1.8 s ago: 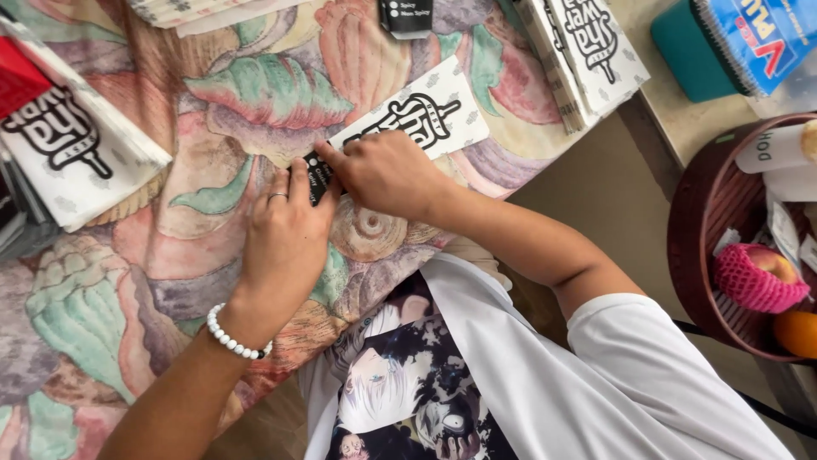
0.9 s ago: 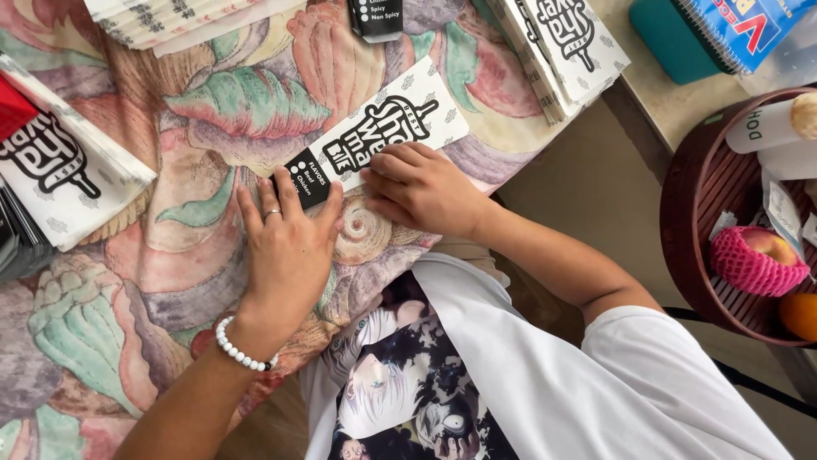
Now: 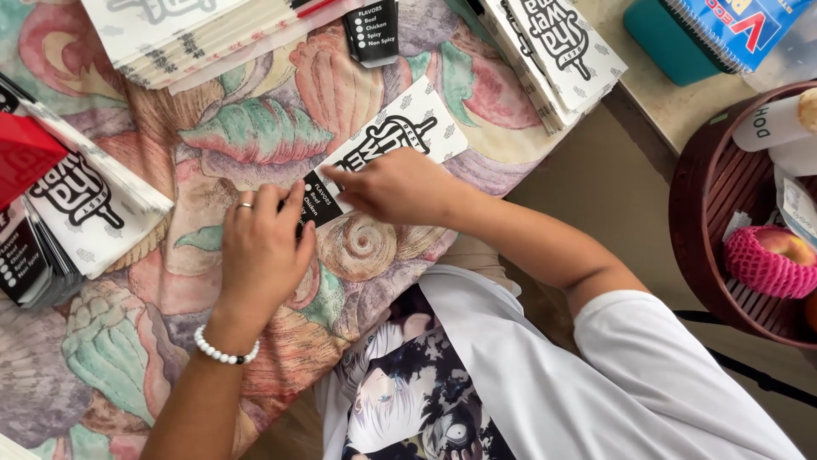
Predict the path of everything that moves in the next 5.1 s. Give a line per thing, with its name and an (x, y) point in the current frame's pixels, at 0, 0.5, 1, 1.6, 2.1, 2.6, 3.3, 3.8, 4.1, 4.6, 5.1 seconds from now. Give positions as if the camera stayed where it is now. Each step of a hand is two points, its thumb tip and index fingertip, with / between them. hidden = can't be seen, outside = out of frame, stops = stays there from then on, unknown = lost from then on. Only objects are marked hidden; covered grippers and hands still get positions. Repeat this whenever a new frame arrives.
folded shawarma wrapper: (377, 153) (365, 171) (374, 177) (351, 171) (305, 160) (238, 174) (555, 32) (548, 14) stops
unfolded shawarma wrapper sheets: (172, 13) (172, 13) (172, 13) (172, 13) (172, 13) (172, 13) (172, 13) (172, 13) outside (133, 2) (119, 2)
left hand: (309, 227)/(301, 188) (313, 221)/(299, 180) (330, 194)/(324, 193) (307, 181)/(307, 183) (233, 172)/(228, 163) (157, 178)/(152, 173) (186, 101)/(170, 121) (183, 44)/(156, 11) (178, 33)/(164, 29) (166, 26)/(144, 21) (139, 21)/outside
right hand: (342, 194)/(325, 175) (377, 132)/(372, 132) (347, 180)/(348, 159) (385, 199)/(383, 152) (464, 77)/(456, 89) (470, 91)/(480, 98) outside/(587, 16) outside (196, 44)/outside (172, 29)/(170, 20) outside

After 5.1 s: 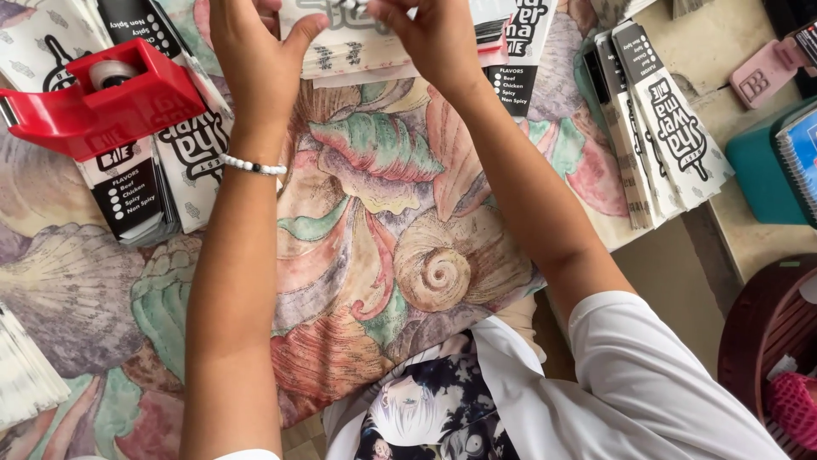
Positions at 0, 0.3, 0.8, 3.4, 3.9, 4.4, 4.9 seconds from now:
unfolded shawarma wrapper sheets: (364, 13) (361, 11) (358, 11) outside (415, 72) (417, 96) (399, 74)
left hand: (327, 17)/outside (318, 47)/(313, 32) (316, 25)/(295, 20) outside (341, 110)/(345, 110) (331, 136)/(315, 99) (325, 118)/(321, 97)
right hand: (371, 8)/(378, 5) (397, 4)/(386, 16) (348, 33)/(351, 31) outside (507, 37)/(499, 47) (543, 56)/(525, 42) (493, 81)/(499, 35)

